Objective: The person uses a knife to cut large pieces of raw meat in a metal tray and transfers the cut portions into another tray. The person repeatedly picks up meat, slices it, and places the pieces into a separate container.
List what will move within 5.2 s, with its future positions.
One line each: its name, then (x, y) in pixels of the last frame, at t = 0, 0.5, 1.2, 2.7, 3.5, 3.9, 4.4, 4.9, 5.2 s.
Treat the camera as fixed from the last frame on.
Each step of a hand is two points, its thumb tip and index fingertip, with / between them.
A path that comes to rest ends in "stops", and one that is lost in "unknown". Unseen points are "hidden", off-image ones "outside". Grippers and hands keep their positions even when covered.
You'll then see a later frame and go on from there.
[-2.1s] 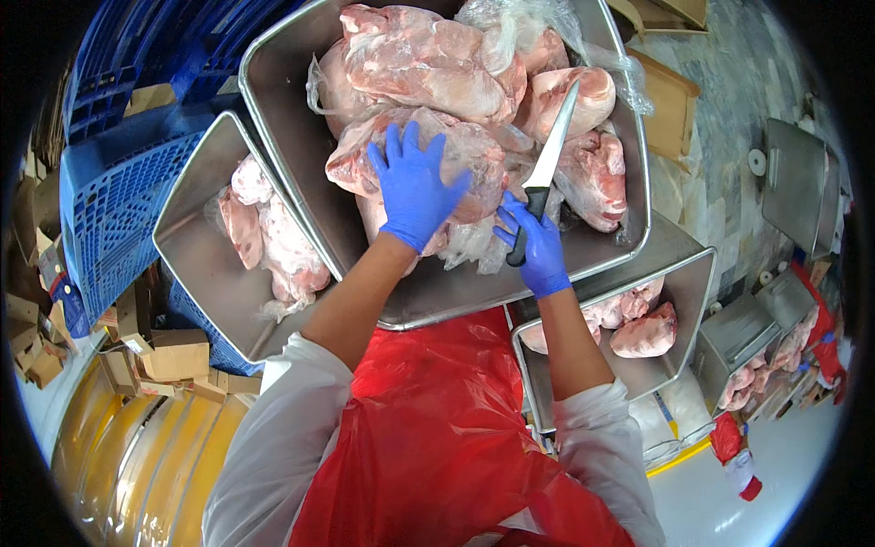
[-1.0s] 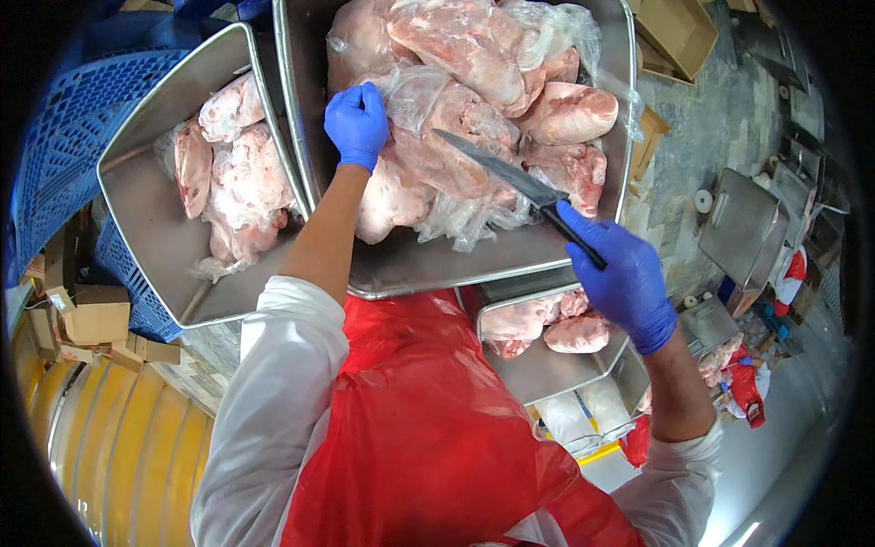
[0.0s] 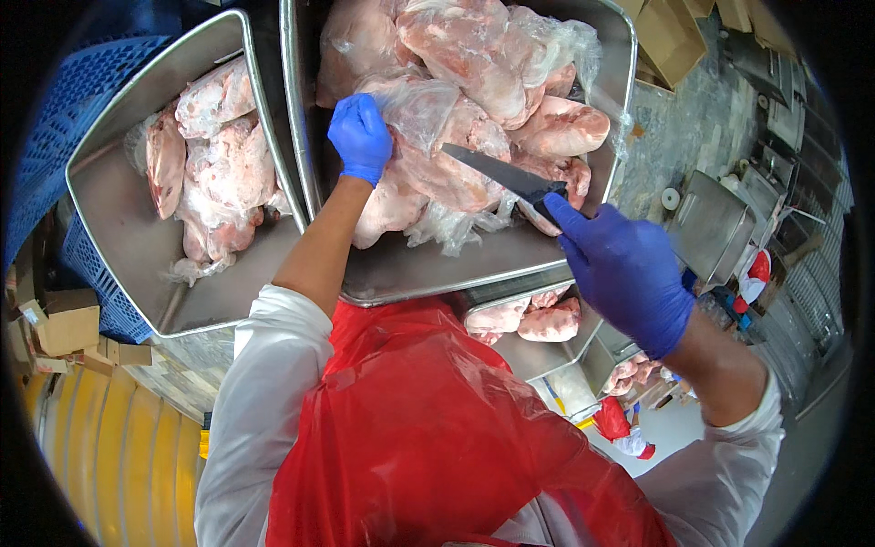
black-handled knife: (524, 185) (492, 205) (538, 186) (507, 226) (514, 198) (486, 203) (533, 211) stops
left hand: (367, 99)/(372, 110) (359, 88)/(361, 102) (360, 92)/(365, 103) (405, 91)/(392, 107) (393, 89)/(388, 106) (393, 85)/(390, 101) (397, 82)/(392, 95) stops
right hand: (572, 244)/(557, 200) (513, 258)/(520, 227) (574, 235)/(568, 202) (528, 287)/(536, 255) (561, 266)/(546, 224) (506, 262)/(513, 231) (573, 275)/(567, 239) (584, 271)/(572, 234) (583, 275)/(571, 237)

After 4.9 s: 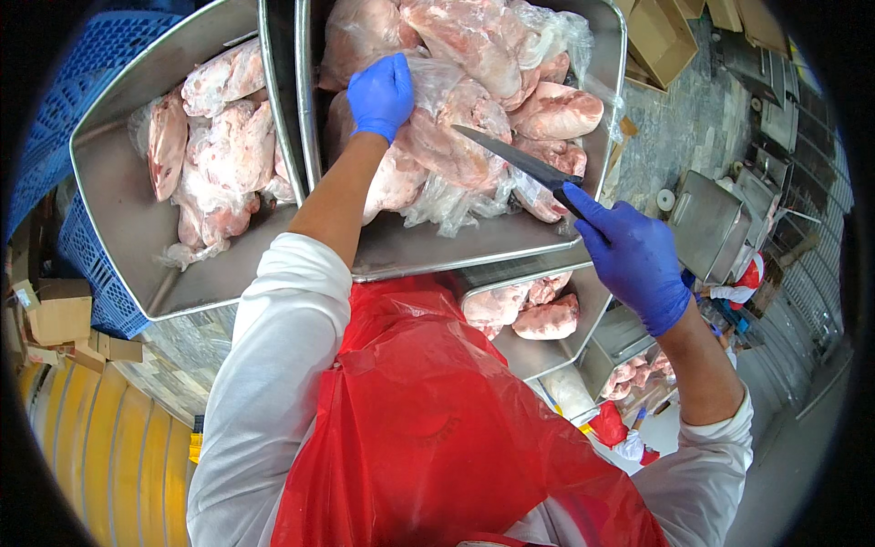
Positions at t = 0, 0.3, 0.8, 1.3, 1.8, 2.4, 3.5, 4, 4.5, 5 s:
black-handled knife: (530, 167) (527, 169) (521, 174) (522, 174) (523, 172) (524, 162) (519, 156) (518, 154) (513, 177) (515, 174)
right hand: (586, 229)/(572, 190) (585, 231)/(571, 191) (574, 238)/(563, 198) (574, 241)/(564, 198) (575, 238)/(564, 196) (583, 220)/(567, 181) (589, 230)/(548, 172) (582, 240)/(549, 173) (557, 241)/(545, 204) (558, 235)/(548, 199)

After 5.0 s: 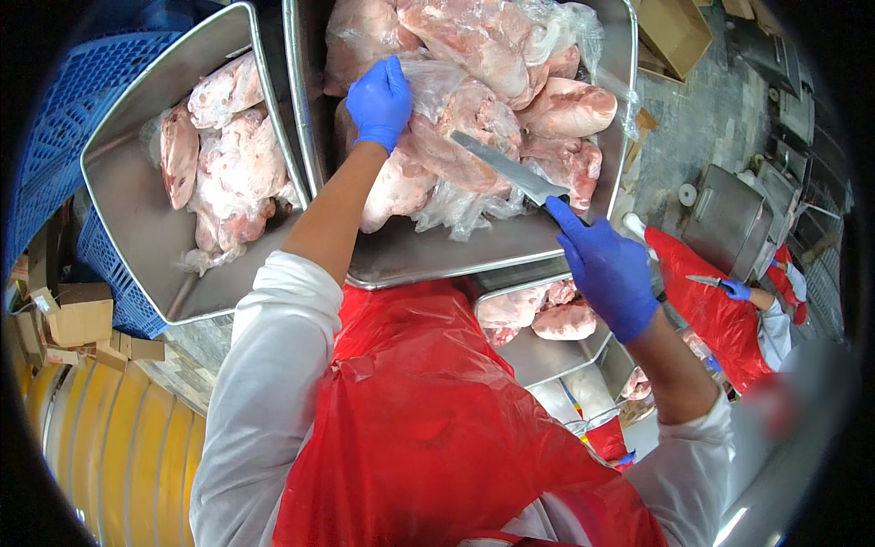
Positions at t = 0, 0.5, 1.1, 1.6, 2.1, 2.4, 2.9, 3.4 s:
black-handled knife: (522, 179) (477, 191) (504, 213) (511, 196) (511, 213) (515, 210) (524, 172) (543, 139)
left hand: (399, 59)/(395, 73) (394, 50)/(391, 63) (395, 43)/(386, 61) (405, 43)/(389, 63) (433, 66)/(413, 78) (424, 64)/(403, 82) stops
right hand: (568, 243)/(557, 205) (492, 254)/(501, 224) (519, 280)/(532, 248) (528, 267)/(539, 228) (523, 286)/(534, 242) (532, 282)/(542, 240) (551, 235)/(553, 198) (583, 188)/(576, 162)

